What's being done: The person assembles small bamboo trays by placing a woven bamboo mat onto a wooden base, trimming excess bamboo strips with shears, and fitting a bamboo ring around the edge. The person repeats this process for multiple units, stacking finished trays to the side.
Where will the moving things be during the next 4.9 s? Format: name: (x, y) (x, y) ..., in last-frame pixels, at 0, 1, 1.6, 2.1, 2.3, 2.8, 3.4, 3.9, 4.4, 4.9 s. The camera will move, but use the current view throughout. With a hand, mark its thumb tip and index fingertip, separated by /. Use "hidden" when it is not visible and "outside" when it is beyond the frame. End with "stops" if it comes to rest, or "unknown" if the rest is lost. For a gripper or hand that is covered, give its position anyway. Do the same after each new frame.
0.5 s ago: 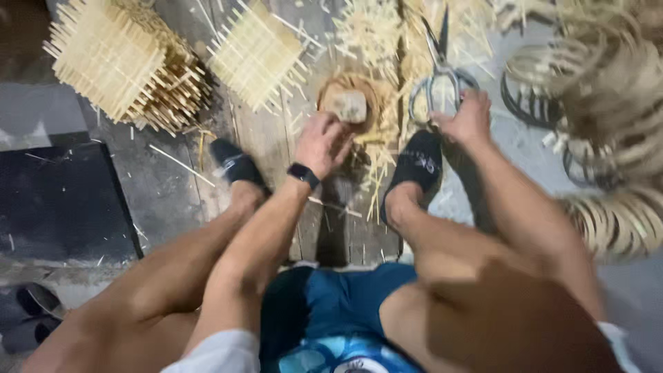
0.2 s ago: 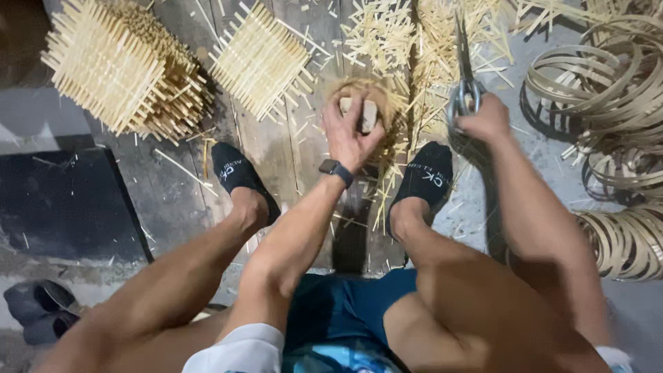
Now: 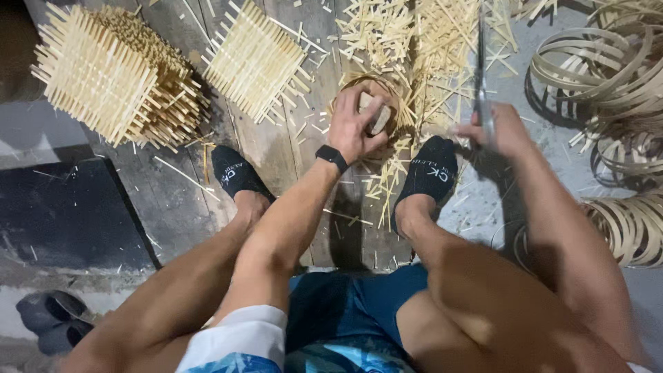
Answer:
metal shears: (482, 93) (438, 93) (423, 90) (430, 90) (421, 88) (424, 88) (419, 84) (418, 86) (478, 72) (474, 64)
round wooden mold with block handle: (369, 108) (369, 104) (373, 109) (366, 106) (366, 106) (368, 102) (357, 97) (362, 100) (362, 108) (376, 128)
small round bamboo tray: (370, 104) (365, 99) (367, 104) (364, 101) (365, 101) (362, 101) (357, 94) (359, 97) (362, 101) (377, 119)
left hand: (382, 133)/(384, 94) (376, 123)/(357, 81) (367, 135)/(384, 96) (375, 132)/(357, 84) (374, 128)/(360, 84) (365, 124)/(359, 86) (376, 125)/(377, 92) (368, 129)/(381, 97) (340, 81)/(334, 72) (358, 95)/(358, 87)
right hand: (459, 132)/(475, 127) (454, 115)/(466, 103) (445, 105)/(465, 95) (449, 103)/(462, 94) (445, 107)/(466, 88) (447, 108)/(462, 95) (437, 99)/(463, 81) (439, 107)/(458, 87) (471, 103)/(509, 81) (398, 107)/(400, 104)

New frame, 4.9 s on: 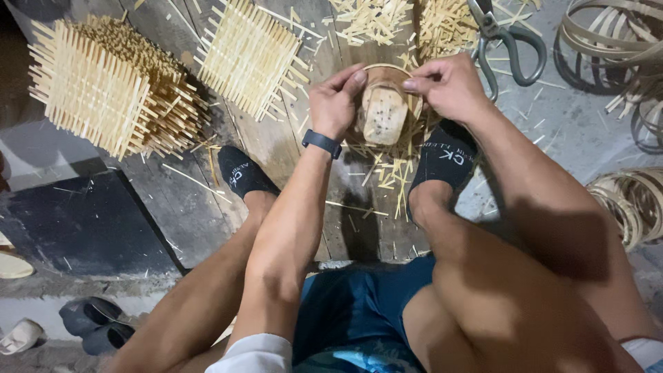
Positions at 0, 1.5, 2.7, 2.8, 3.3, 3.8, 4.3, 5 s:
round wooden mold with block handle: (384, 109) (415, 98) (368, 96) (367, 96) (367, 98) hidden hidden hidden
small round bamboo tray: (385, 98) (351, 96) hidden hidden hidden hidden hidden hidden
square woven bamboo mat: (250, 56) (250, 56) (250, 56) (234, 37) (237, 34) (365, 98) (367, 110) (382, 118)
left hand: (362, 74)/(361, 65) (329, 56)/(331, 64) (274, 75)/(260, 63) (271, 70)/(248, 67) (234, 61)/(226, 64) (331, 109)/(316, 100) (320, 119)/(302, 103) (280, 116)/(267, 104)
right hand: (407, 83)/(409, 79) (430, 91)/(419, 87) (402, 91)/(396, 87) (404, 89)/(398, 90) (419, 79)/(411, 82) (398, 96)/(404, 78) (416, 91)/(433, 69) (571, 182)/(576, 172)

